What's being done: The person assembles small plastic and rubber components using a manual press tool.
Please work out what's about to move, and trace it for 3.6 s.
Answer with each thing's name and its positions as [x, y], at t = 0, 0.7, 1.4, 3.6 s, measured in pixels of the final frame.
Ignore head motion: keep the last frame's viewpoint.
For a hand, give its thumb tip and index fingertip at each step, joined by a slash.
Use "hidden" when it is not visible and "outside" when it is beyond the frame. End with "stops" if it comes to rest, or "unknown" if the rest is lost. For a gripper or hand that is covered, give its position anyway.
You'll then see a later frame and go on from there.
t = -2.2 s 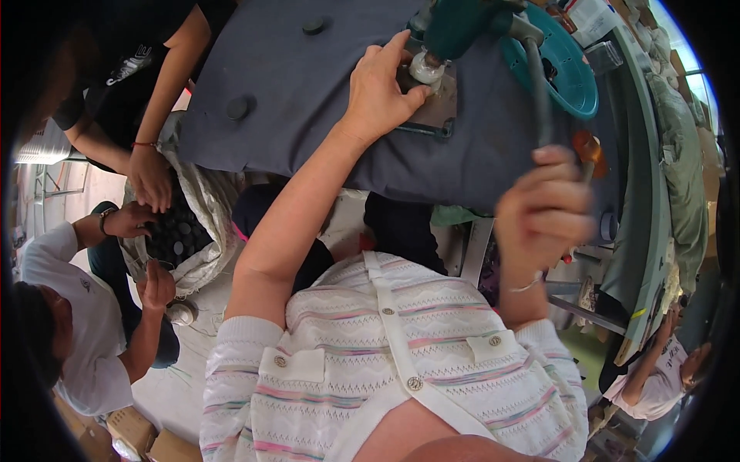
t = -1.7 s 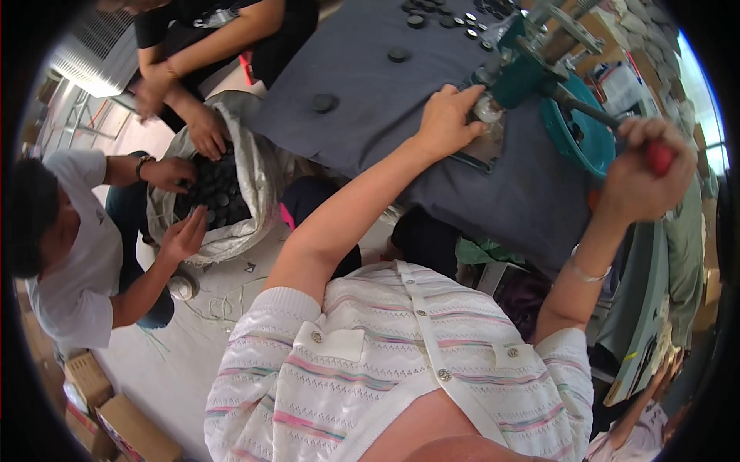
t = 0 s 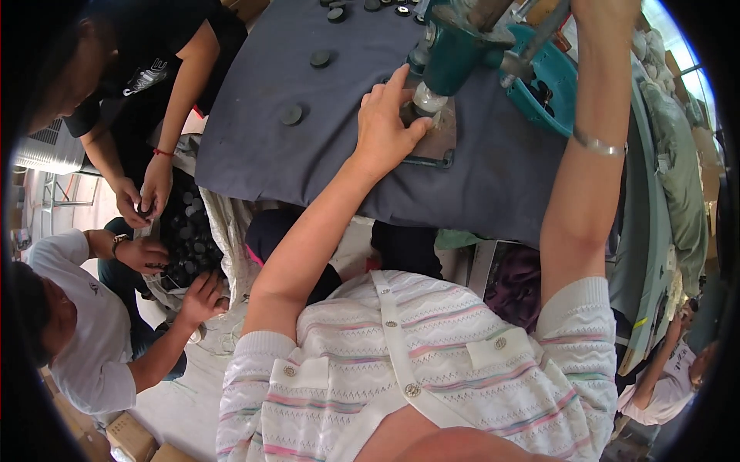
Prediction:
metal press lever with red knob: [549, 25] [532, 137] [551, 16] hidden
round black cap: [409, 112] [410, 113] [379, 107] hidden
left hand: [424, 123]/[406, 67] [423, 132]/[400, 67] [384, 121]/[360, 75] [311, 168]/[307, 158]

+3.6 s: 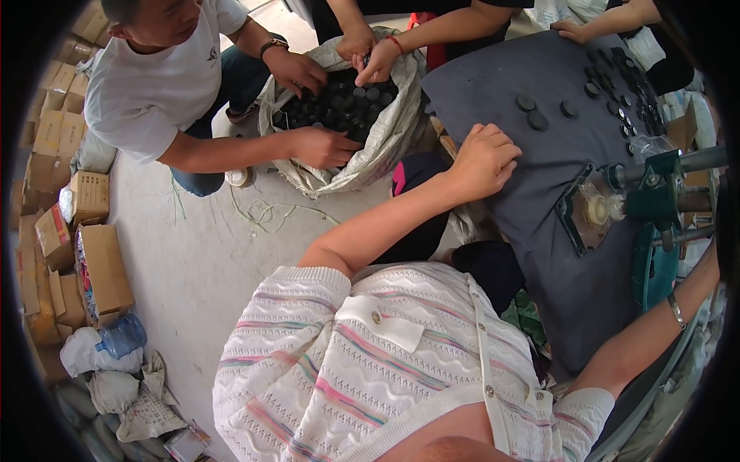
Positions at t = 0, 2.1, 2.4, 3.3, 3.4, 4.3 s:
round black cap: hidden hidden hidden hidden [486, 95] [508, 108]
left hand: [510, 165]/[517, 156] [501, 164]/[511, 154] [499, 167]/[508, 159] [499, 166]/[508, 159] [501, 167]/[511, 160] [505, 124]/[515, 80]

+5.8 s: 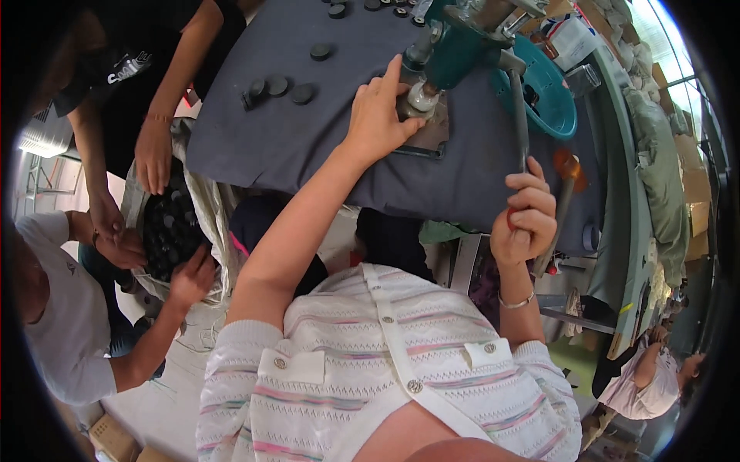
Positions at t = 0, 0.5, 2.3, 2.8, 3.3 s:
metal press lever with red knob: [520, 133] [562, 26] [546, 22] [542, 32] [563, 41]
round black cap: [406, 106] hidden [288, 113] [402, 106] [407, 107]
left hand: [419, 126]/[400, 61] [428, 114]/[418, 59] [295, 126]/[285, 96] [422, 115]/[411, 87] [427, 119]/[407, 66]

